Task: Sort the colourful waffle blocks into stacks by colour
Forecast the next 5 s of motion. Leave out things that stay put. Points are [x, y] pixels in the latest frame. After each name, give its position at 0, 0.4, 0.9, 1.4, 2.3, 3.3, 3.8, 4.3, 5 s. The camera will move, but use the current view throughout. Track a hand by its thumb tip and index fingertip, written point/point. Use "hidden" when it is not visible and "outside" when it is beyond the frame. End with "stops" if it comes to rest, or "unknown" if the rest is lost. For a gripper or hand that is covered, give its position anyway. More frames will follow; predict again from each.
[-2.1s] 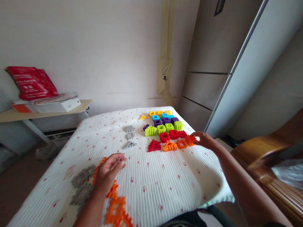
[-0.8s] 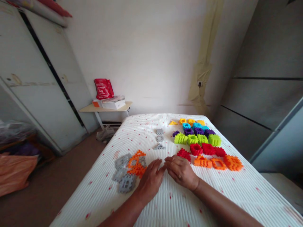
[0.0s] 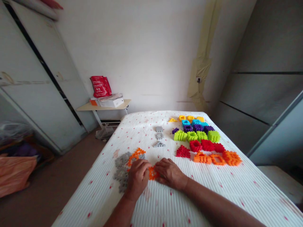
orange square waffle block: [151, 173] [156, 170] [160, 169] [158, 167] [157, 171] [205, 154] [236, 156] [233, 156] [235, 159]
left hand: [146, 168]/[152, 169] [153, 170]/[158, 167] [156, 173]/[160, 161] [151, 170]/[157, 161] [153, 169]/[151, 153] [148, 167]/[151, 164] [151, 167]/[153, 165] [150, 167]/[154, 165] [135, 156]/[137, 152]
right hand: [157, 180]/[156, 173] [160, 170]/[161, 173] [162, 164]/[160, 164] [162, 166]/[161, 161] [158, 177]/[155, 164] [200, 160]/[195, 146] [238, 160]/[228, 150] [235, 158]/[228, 150] [224, 157]/[219, 148]

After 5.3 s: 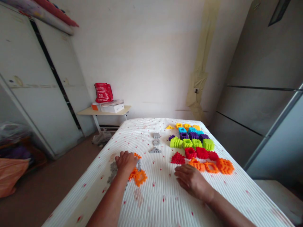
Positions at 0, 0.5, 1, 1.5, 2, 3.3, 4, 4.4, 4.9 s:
orange triangle waffle block: [137, 156] [143, 152] [154, 161] [162, 171] [167, 183] [166, 174] [169, 175] [191, 161] [197, 163]
left hand: [135, 156]/[133, 159] [138, 153]/[139, 155] [150, 164]/[153, 164] [157, 173]/[163, 173] [162, 178]/[165, 179] [162, 178]/[162, 180] [163, 173]/[162, 177] [160, 169]/[159, 175] [160, 169]/[159, 175]
right hand: [178, 178]/[174, 178] [170, 184]/[173, 190] [172, 181]/[170, 184] [172, 179]/[170, 181] [172, 176]/[171, 180] [172, 176]/[172, 179] [175, 179]/[170, 172] [196, 165]/[193, 158] [200, 164]/[197, 158]

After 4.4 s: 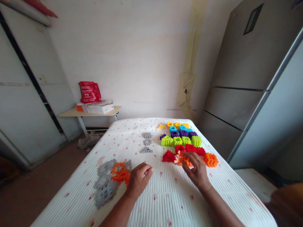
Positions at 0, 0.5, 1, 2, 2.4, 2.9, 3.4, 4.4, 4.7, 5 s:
orange triangle waffle block: [180, 158] [186, 160] [187, 159] [183, 158] stops
orange square frame waffle block: [128, 179] [128, 179] [128, 179] [128, 179] [128, 179] [136, 178] [137, 177] [139, 172] [141, 168] [144, 160]
left hand: [151, 168]/[150, 174] [150, 169]/[150, 175] [150, 169]/[150, 175] [118, 165]/[117, 163] [121, 164]/[123, 160] [135, 181]/[139, 171] [138, 180]/[140, 176] [137, 167]/[140, 167] [136, 168]/[142, 167] [142, 172]/[145, 158]
right hand: [184, 162]/[182, 155] [189, 160]/[186, 155] [188, 160]/[186, 155] [169, 179]/[171, 184] stops

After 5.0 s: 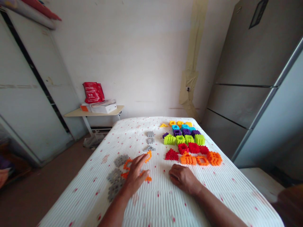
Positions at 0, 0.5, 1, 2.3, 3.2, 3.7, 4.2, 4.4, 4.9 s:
orange square frame waffle block: [147, 157] [148, 164] [150, 165] [191, 159] [216, 157] stops
left hand: [146, 170]/[148, 156] [144, 164]/[142, 155] [146, 165]/[148, 160] [157, 168]/[154, 160] [157, 169]/[155, 162] [143, 163]/[142, 159] unknown
right hand: [172, 175]/[174, 181] [172, 174]/[170, 176] [170, 174]/[168, 175] [191, 165]/[188, 155] [220, 158]/[214, 154] [216, 156]/[213, 150] [180, 176]/[179, 179] [176, 182]/[179, 186] [176, 181]/[177, 184]

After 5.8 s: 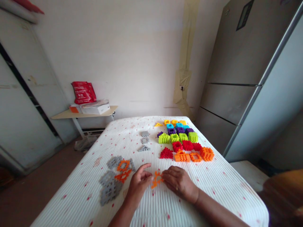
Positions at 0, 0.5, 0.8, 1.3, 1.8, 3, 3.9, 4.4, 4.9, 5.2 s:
orange triangle waffle block: [157, 179] [183, 154] [182, 154] stops
orange round-hole waffle block: [124, 166] [124, 166] [124, 166] [124, 166] [124, 165] [130, 160] [158, 179] stops
left hand: [153, 176]/[151, 165] [152, 174]/[151, 167] [152, 174]/[151, 168] [150, 173]/[151, 169] [121, 168]/[121, 163] [129, 165]/[131, 165] [157, 185]/[157, 184] [157, 177]/[157, 174] [154, 177]/[153, 170] [156, 177]/[155, 171]
right hand: [165, 179]/[162, 179] [187, 154]/[184, 154] [186, 154]/[184, 154] [186, 155]/[184, 154] [185, 159]/[181, 158] [183, 161]/[178, 160] [166, 181]/[161, 175] [169, 177]/[165, 175] [168, 178]/[163, 173] [160, 185]/[156, 172]

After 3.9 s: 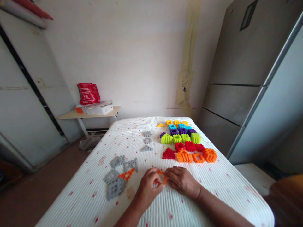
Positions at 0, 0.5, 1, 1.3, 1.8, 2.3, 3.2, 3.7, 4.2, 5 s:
orange triangle waffle block: [183, 154] [183, 154] [183, 154] [183, 154] [183, 154] [183, 154] [183, 154] [176, 160] [168, 171] [166, 171]
orange round-hole waffle block: [161, 178] [163, 177] [161, 177] [162, 178] [178, 169] [199, 157] stops
orange triangle waffle block: [127, 175] [127, 175] [127, 175] [127, 175] [127, 175] [127, 175] [127, 175] [130, 171] [132, 171] [134, 171]
left hand: [160, 184]/[160, 184] [160, 177]/[160, 174] [157, 177]/[156, 170] [159, 177]/[158, 171] [157, 174]/[156, 170] [158, 175]/[157, 171] [158, 175]/[158, 173] [130, 174]/[132, 171] [135, 173]/[137, 170] [131, 173]/[132, 170]
right hand: [169, 181]/[164, 175] [171, 177]/[167, 175] [171, 178]/[166, 173] [162, 185]/[159, 172] [178, 175]/[175, 163] [200, 162]/[195, 155] [201, 162]/[195, 156] [181, 165]/[180, 166] [184, 165]/[182, 167] [172, 173]/[166, 169]

